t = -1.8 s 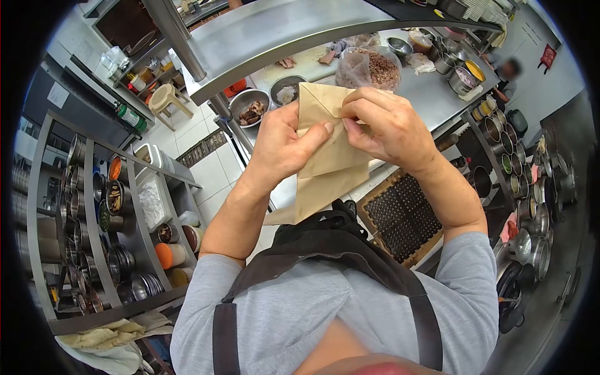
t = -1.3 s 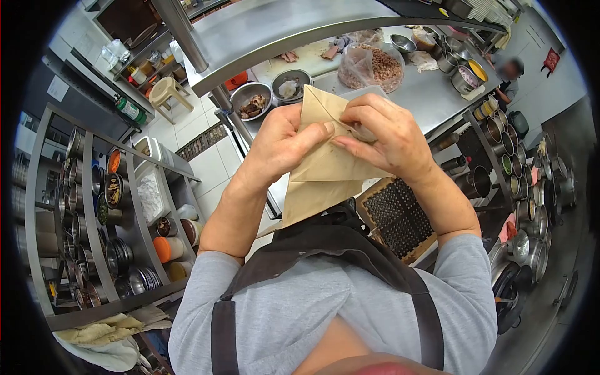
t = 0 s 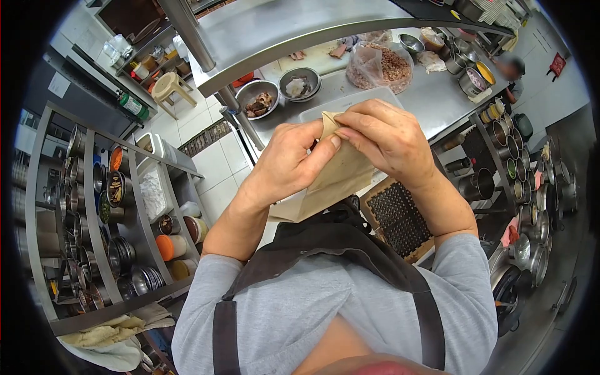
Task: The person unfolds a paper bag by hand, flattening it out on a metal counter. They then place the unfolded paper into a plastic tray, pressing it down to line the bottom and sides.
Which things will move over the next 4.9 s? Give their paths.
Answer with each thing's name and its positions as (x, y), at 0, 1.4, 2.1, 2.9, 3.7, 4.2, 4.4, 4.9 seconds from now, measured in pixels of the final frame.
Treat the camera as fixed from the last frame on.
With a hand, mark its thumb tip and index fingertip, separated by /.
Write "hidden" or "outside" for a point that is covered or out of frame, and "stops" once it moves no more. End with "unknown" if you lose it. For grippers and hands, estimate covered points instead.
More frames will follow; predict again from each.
left hand: (336, 141)/(330, 145) (334, 132)/(327, 138) (333, 127)/(326, 128) (331, 130)/(317, 138) (327, 131)/(328, 136) (327, 136)/(333, 138) (324, 132)/(326, 138) (328, 139)/(332, 142)
right hand: (342, 133)/(343, 117) (342, 125)/(344, 117) (340, 123)/(341, 118) (344, 129)/(346, 121) (346, 147)/(354, 123) (356, 131)/(359, 128) (351, 132)/(355, 129) (350, 129)/(350, 124)

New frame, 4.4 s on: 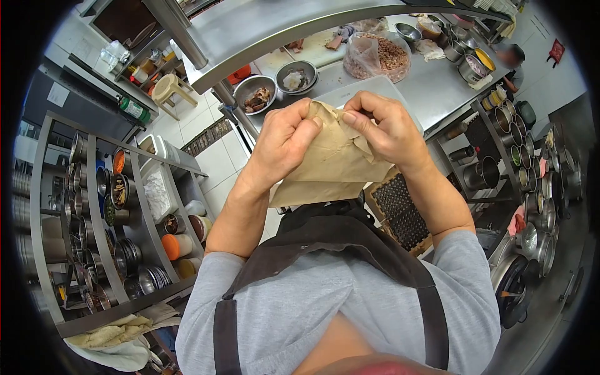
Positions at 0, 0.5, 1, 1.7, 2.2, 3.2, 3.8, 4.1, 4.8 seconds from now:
brown paper bag: (333, 157) (335, 158) (324, 147) (326, 149) (326, 154) (333, 135) (323, 136) (334, 132) (344, 132)
left hand: (316, 119)/(318, 126) (321, 126)/(325, 130) (315, 114)/(324, 111) (309, 125)/(315, 114) (318, 124)/(321, 118) (274, 107)/(284, 97) (299, 107)/(296, 102) (304, 104)/(300, 95) (320, 101)/(319, 79)
right hand: (344, 119)/(348, 116) (342, 115)/(343, 111) (340, 123)/(348, 117) (342, 107)/(346, 111) (324, 113)/(329, 93) (364, 98)/(367, 98) (361, 102)/(370, 78) (369, 103)/(365, 104) (354, 84)/(362, 72)

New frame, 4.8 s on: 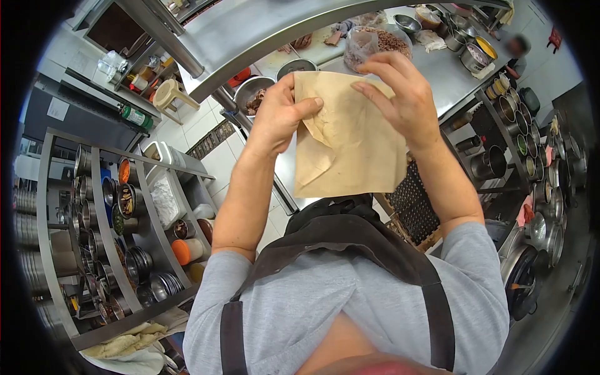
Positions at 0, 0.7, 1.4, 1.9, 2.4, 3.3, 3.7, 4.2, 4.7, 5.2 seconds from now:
brown paper bag: (349, 134) (328, 118) (328, 115) (330, 116) (336, 118) (347, 130) (338, 119) (334, 108) stops
left hand: (322, 104)/(319, 80) (318, 117)/(312, 99) (327, 124)/(318, 108) (324, 123)/(317, 111) (317, 124)/(308, 114) (342, 116)/(339, 104) (333, 122)/(328, 116) (335, 127)/(328, 126) (336, 133)/(333, 126) (334, 131)/(328, 130)
right hand: (356, 85)/(363, 72) (347, 135)/(352, 115) (344, 129)/(347, 124) (351, 129)/(351, 121) (354, 125)/(358, 120) (358, 127)/(360, 121) (357, 127)/(361, 121) (348, 123)/(351, 115) (346, 115)/(349, 110) (351, 119)/(353, 119)

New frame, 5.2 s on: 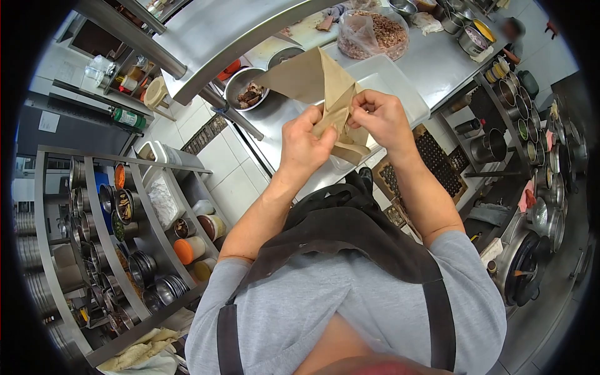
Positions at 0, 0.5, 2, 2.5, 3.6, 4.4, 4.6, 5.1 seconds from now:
brown paper bag: (333, 99) (338, 109) (333, 111) (339, 134) (342, 142) (348, 153) (347, 153) (334, 138)
left hand: (333, 126)/(325, 124) (334, 115)/(328, 103) (334, 117)/(320, 109) (327, 129)/(319, 113) (334, 126)/(320, 133) (327, 133)/(322, 137) (324, 130)/(322, 135) (302, 116)/(308, 116)
right hand: (350, 111)/(352, 110) (346, 119)/(351, 113) (344, 120)/(350, 123) (355, 125)/(360, 123) (348, 122)/(352, 114) (358, 114)/(359, 115) (353, 116)/(355, 112) (358, 118)/(357, 110)

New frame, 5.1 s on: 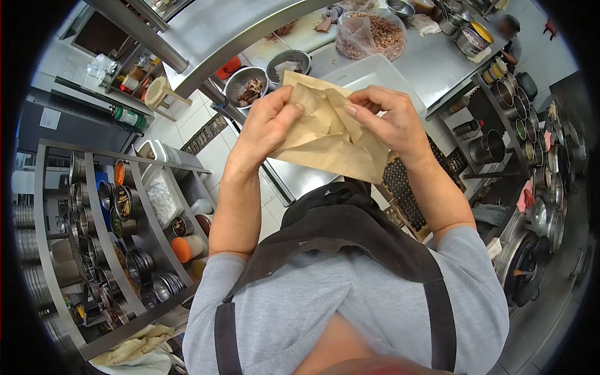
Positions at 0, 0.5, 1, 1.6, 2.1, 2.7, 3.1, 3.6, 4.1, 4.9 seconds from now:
brown paper bag: (328, 129) (325, 100) (336, 94) (343, 95) (352, 110) (353, 124) stops
left hand: (297, 108)/(303, 109) (270, 112)/(269, 91) (319, 104)/(320, 95) (332, 104)/(333, 96) (340, 109)/(340, 103) (339, 119)/(338, 113) (333, 115)/(330, 110) (332, 121)/(340, 110) (325, 113)/(325, 110) (328, 117)/(332, 105)
right hand: (351, 110)/(351, 103) (380, 118)/(374, 119) (379, 112)/(375, 114) (379, 107)/(391, 74) (355, 124)/(370, 101) (366, 129)/(368, 120) (363, 130)/(364, 121) (362, 131)/(365, 124) (361, 136)/(366, 129) (360, 139)/(366, 132)

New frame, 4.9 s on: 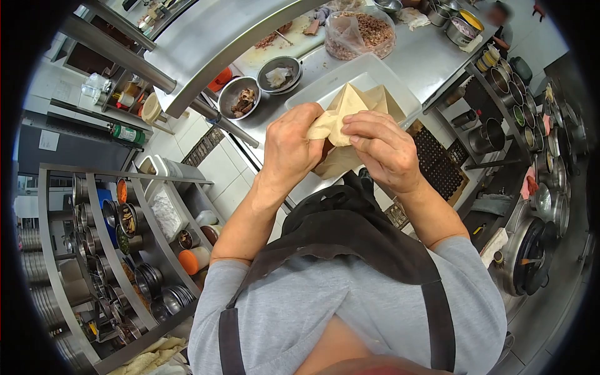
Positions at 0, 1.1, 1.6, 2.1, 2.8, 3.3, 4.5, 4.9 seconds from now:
brown paper bag: (341, 129) (335, 127) (332, 134) (329, 128) (324, 126) (328, 129) (321, 104) (320, 116)
left hand: (318, 126)/(321, 113) (298, 121)/(296, 111) (317, 114)/(308, 113) (308, 112)/(303, 116) (311, 101)/(307, 108) (301, 92)/(299, 94) (319, 114)/(327, 96) (308, 114)/(315, 99)
right hand: (351, 146)/(356, 139) (352, 145)/(359, 145) (345, 152)/(349, 149) (343, 152)/(349, 150) (341, 126)/(335, 109) (345, 109)/(337, 96) (297, 184)/(288, 173) (374, 85)/(367, 82)

